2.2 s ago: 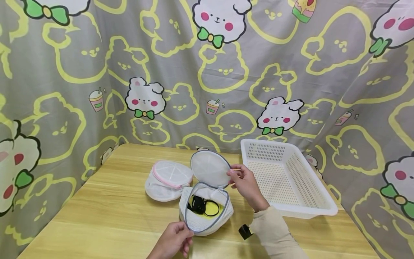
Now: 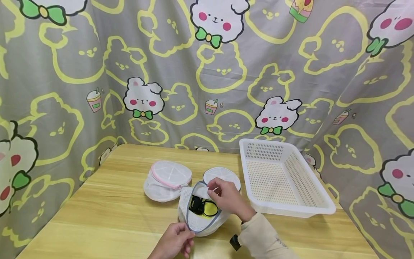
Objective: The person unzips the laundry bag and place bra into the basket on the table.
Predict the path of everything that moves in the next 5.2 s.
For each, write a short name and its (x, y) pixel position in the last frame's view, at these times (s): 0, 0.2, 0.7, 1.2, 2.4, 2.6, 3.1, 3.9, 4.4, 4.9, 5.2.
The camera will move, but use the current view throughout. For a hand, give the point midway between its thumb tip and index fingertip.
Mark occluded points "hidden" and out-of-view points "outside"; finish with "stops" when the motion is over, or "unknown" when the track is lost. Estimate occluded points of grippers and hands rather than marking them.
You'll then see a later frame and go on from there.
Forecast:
left hand: (193, 240) (194, 240) (194, 239) (195, 240) (197, 243) (197, 244) (195, 242) (192, 230) stops
right hand: (208, 192) (204, 197) (198, 206) (197, 212) (200, 222) (198, 221) (197, 215) (197, 219) (198, 208) (202, 201) (202, 200)

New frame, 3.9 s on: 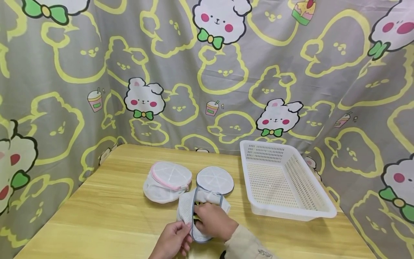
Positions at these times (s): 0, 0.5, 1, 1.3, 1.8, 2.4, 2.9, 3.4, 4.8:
white mesh laundry bag with blue-gray zipper: (201, 206) (201, 210) (200, 211) (200, 211) (200, 212) (202, 214) stops
yellow bra with black straps: (197, 213) (200, 209) (203, 204) (203, 204) (199, 212) (200, 208) (200, 205) (201, 203) (203, 201)
left hand: (191, 232) (190, 232) (190, 231) (190, 230) (187, 224) (185, 223) stops
right hand: (197, 221) (198, 210) (202, 203) (202, 202) (197, 213) (202, 208) (205, 204) (207, 202) (210, 197)

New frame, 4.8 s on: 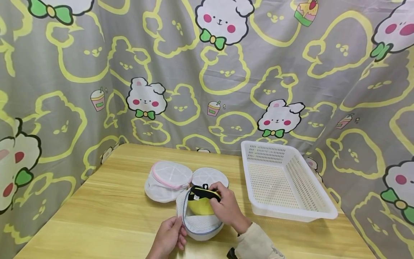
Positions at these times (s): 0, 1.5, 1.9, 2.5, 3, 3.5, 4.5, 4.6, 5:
white mesh laundry bag with blue-gray zipper: (202, 217) (201, 216) (202, 215) (203, 213) (204, 211) (205, 210) stops
yellow bra with black straps: (204, 200) (209, 190) (210, 188) (213, 184) (215, 182) (218, 180) (226, 177) (227, 177) (232, 175)
right hand: (211, 197) (220, 187) (222, 185) (225, 180) (228, 178) (230, 177) (237, 175) (238, 175) (243, 175)

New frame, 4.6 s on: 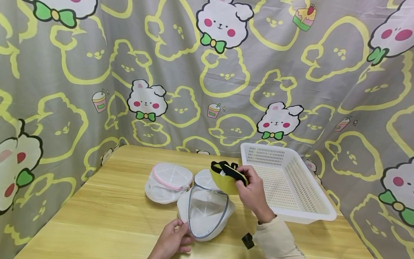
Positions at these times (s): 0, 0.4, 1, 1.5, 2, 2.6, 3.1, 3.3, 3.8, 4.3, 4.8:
yellow bra with black straps: (227, 178) (232, 176) (237, 173) (243, 171) (248, 170) (253, 173) (257, 174) (258, 175) (261, 178) (262, 179) (264, 179)
right hand: (237, 177) (242, 177) (248, 175) (252, 174) (255, 175) (261, 177) (264, 178) (266, 178) (269, 180) (271, 181) (273, 181)

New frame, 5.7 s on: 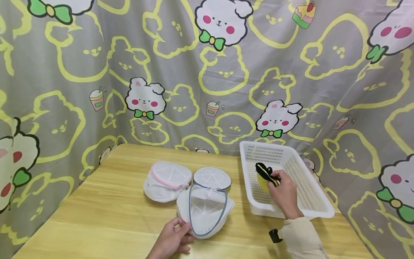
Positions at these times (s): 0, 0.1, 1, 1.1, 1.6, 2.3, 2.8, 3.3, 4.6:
yellow bra with black straps: (265, 177) (266, 177) (265, 177) (260, 185) (262, 190) stops
right hand: (273, 180) (274, 180) (271, 181) (269, 183) (269, 182) (274, 179) (267, 179) (254, 181) (205, 212)

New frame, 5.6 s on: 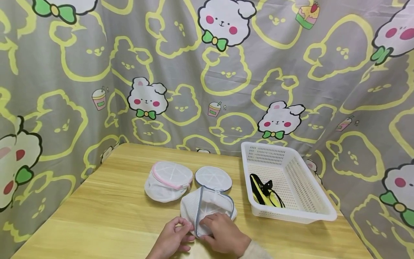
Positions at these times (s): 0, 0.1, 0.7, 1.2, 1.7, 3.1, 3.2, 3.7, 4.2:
white mesh laundry bag with blue-gray zipper: (210, 205) (210, 204) (217, 194) (218, 192) stops
white mesh laundry bag with pink zipper: (168, 181) (168, 181) (168, 181) (168, 181) (168, 181) (168, 181) (168, 182) (169, 183) (166, 191)
left hand: (191, 229) (190, 228) (189, 228) (188, 227) (187, 227) (178, 220) (178, 221) (178, 221) (178, 217)
right hand: (199, 233) (201, 233) (213, 217) (209, 206) (195, 193) (177, 200) (178, 200) (181, 200) (181, 205)

